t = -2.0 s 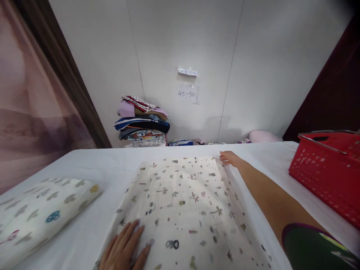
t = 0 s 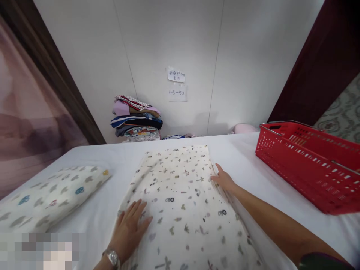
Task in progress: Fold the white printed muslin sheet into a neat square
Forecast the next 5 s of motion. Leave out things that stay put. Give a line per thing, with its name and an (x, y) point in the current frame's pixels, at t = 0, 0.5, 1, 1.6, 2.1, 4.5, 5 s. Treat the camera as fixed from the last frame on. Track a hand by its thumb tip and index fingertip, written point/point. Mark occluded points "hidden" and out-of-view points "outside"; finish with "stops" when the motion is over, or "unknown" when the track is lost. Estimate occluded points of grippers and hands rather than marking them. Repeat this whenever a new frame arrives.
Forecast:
white printed muslin sheet: (181, 204) (182, 216) (182, 216) (182, 216) (179, 218) (181, 206) (181, 207)
left hand: (147, 219)/(145, 205) (142, 256)/(141, 235) outside outside outside/(122, 257) unknown
right hand: (213, 177)/(216, 164) (223, 186)/(225, 173) (244, 230)/(246, 210) (255, 246)/(249, 235) (235, 216)/(231, 219) (212, 162)/(213, 167) (212, 162)/(214, 166)

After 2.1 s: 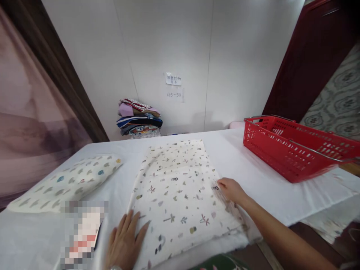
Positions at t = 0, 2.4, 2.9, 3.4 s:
right hand: (220, 183)/(217, 187) (205, 151)/(206, 155) (205, 151)/(207, 154) (216, 172)/(217, 171)

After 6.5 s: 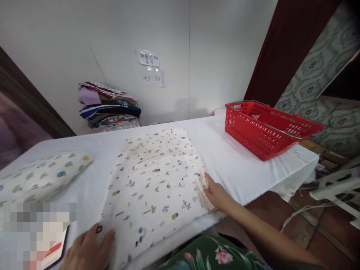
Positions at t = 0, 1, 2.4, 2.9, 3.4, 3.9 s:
right hand: (207, 189)/(206, 174) (216, 190)/(218, 191) (212, 181)/(214, 182) (213, 180)/(216, 177) (216, 188)/(215, 179) (219, 189)/(218, 178)

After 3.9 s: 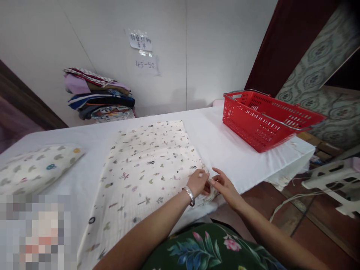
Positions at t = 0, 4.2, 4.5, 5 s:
white printed muslin sheet: (150, 175) (153, 181) (153, 159) (157, 151)
left hand: (209, 173)/(206, 173) (65, 243)/(71, 244) (92, 160)/(97, 159) (115, 139)/(115, 142)
right hand: (212, 181)/(212, 170) (223, 174)/(216, 171) (205, 136)/(202, 134) (183, 128)/(184, 123)

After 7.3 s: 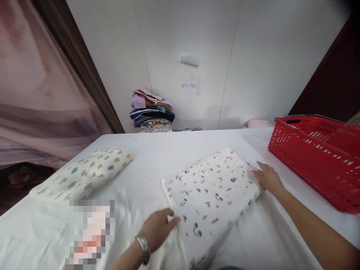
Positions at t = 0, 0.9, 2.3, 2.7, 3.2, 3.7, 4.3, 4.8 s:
left hand: (178, 219)/(176, 219) (188, 175)/(186, 173) (186, 171)/(185, 173) (196, 178)/(194, 169) (199, 182)/(192, 172) (198, 182)/(193, 172) (196, 180)/(192, 171) (194, 167)/(194, 167)
right hand: (253, 172)/(255, 164) (210, 163)/(204, 161) (206, 158)/(204, 159) (203, 164)/(201, 158) (220, 156)/(215, 154) (219, 153)/(218, 154) (220, 153)/(216, 153) (215, 156)/(212, 156)

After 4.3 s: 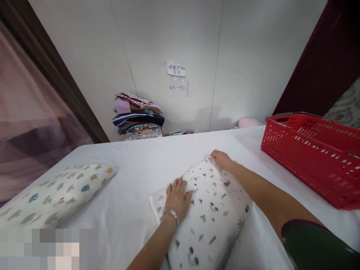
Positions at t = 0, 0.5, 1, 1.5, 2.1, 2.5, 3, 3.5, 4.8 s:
white printed muslin sheet: (205, 205) (204, 205) (204, 204) (204, 204) (205, 204) (203, 204) (202, 202) (204, 200) (222, 202)
left hand: (190, 192)/(186, 181) (188, 177)/(188, 176) (188, 178)/(191, 178) (193, 177)/(192, 177) (190, 172)/(190, 172) (187, 173)/(187, 171) (187, 172)/(186, 172) (187, 175)/(186, 170) (187, 220)/(187, 210)
right hand: (215, 157)/(211, 157) (210, 161)/(207, 161) (210, 162)/(208, 163) (212, 162)/(208, 162) (211, 158)/(209, 158) (213, 157)/(210, 154) (218, 153)/(216, 149) (238, 168)/(234, 165) (257, 192)/(259, 186)

